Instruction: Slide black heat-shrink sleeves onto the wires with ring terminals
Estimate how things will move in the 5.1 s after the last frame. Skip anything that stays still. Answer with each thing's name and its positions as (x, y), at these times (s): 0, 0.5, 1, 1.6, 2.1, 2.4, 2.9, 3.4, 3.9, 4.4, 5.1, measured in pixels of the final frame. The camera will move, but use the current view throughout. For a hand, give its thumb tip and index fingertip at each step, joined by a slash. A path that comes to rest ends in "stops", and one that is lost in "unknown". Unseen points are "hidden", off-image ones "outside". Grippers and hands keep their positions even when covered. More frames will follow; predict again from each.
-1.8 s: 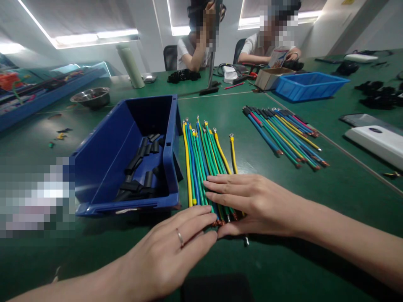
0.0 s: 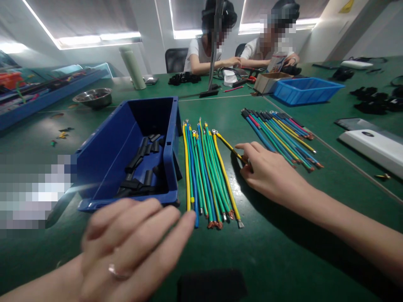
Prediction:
yellow-green wire with ring terminal: (244, 163) (249, 167) (237, 167) (239, 168) (249, 152) (252, 157) (245, 178) (241, 189) (240, 196) (243, 184) (243, 190)
black heat-shrink sleeve: hidden hidden hidden (143, 179) (143, 156) (140, 170) (162, 185) (180, 206) (180, 208) (192, 192) (198, 201)
left hand: (152, 220)/(180, 199) (151, 178)/(161, 178) (154, 180)/(152, 194) (159, 175)/(159, 174) (151, 163)/(144, 153) (140, 175)/(153, 162) (162, 190)/(170, 175) (179, 208)/(190, 195) (179, 209)/(190, 195) (177, 204)/(178, 185) (181, 206)/(184, 199)
right hand: (247, 167)/(235, 149) (247, 170)/(230, 151) (237, 174)/(222, 162) (234, 167)/(224, 154) (241, 154)/(235, 129) (237, 157)/(238, 161) (232, 182)/(223, 174) (228, 197)/(217, 188) (224, 203)/(217, 199) (230, 190)/(223, 185) (230, 197)/(220, 190)

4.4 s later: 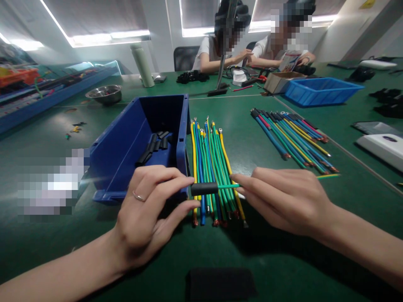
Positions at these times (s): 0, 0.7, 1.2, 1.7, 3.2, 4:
yellow-green wire with ring terminal: (255, 184) (255, 190) (257, 183) (277, 187) (267, 193) (237, 177)
black heat-shrink sleeve: (204, 189) (210, 198) (215, 184) (242, 138) (231, 149) (228, 135)
left hand: (190, 199)/(192, 180) (194, 201)/(197, 195) (191, 199)/(192, 187) (209, 222)/(207, 217) stops
right hand: (243, 189)/(235, 183) (242, 196)/(232, 188) (246, 187)/(240, 185) (248, 156)/(260, 170) (257, 192)/(274, 207) (252, 234)/(231, 168)

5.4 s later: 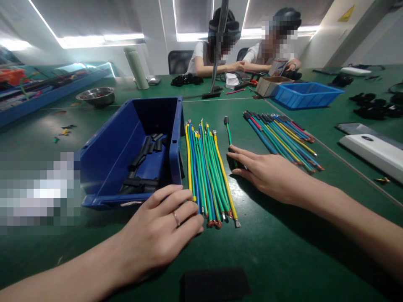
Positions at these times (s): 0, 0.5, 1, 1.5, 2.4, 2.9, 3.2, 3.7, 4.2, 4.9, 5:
yellow-green wire with ring terminal: (234, 159) (238, 158) (255, 150) (260, 143) (260, 138) stops
black heat-shrink sleeve: (226, 121) (227, 121) (229, 118) (241, 117) (243, 116) stops
left hand: (202, 224)/(203, 221) (201, 224)/(203, 222) (202, 223)/(203, 222) (201, 224)/(202, 222) (201, 223)/(203, 222) (202, 222)/(203, 222) (203, 224)/(203, 220) (201, 228)/(215, 215) stops
right hand: (234, 170)/(227, 155) (237, 167)/(230, 152) (246, 155)/(246, 152) (249, 154)/(259, 161) (248, 153)/(255, 149) (235, 172)/(231, 151) (236, 238)/(215, 163) (243, 230)/(218, 166) (248, 230)/(219, 165) (242, 232)/(215, 170) (243, 230)/(216, 170)

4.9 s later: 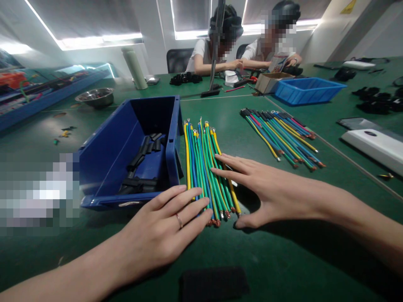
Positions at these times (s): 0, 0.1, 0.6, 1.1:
yellow wire with ring terminal: (227, 175) (229, 176) (229, 174) (244, 164)
right hand: (241, 230)/(214, 169) (242, 229)/(214, 169) (229, 174)/(224, 158) (246, 170)/(238, 153)

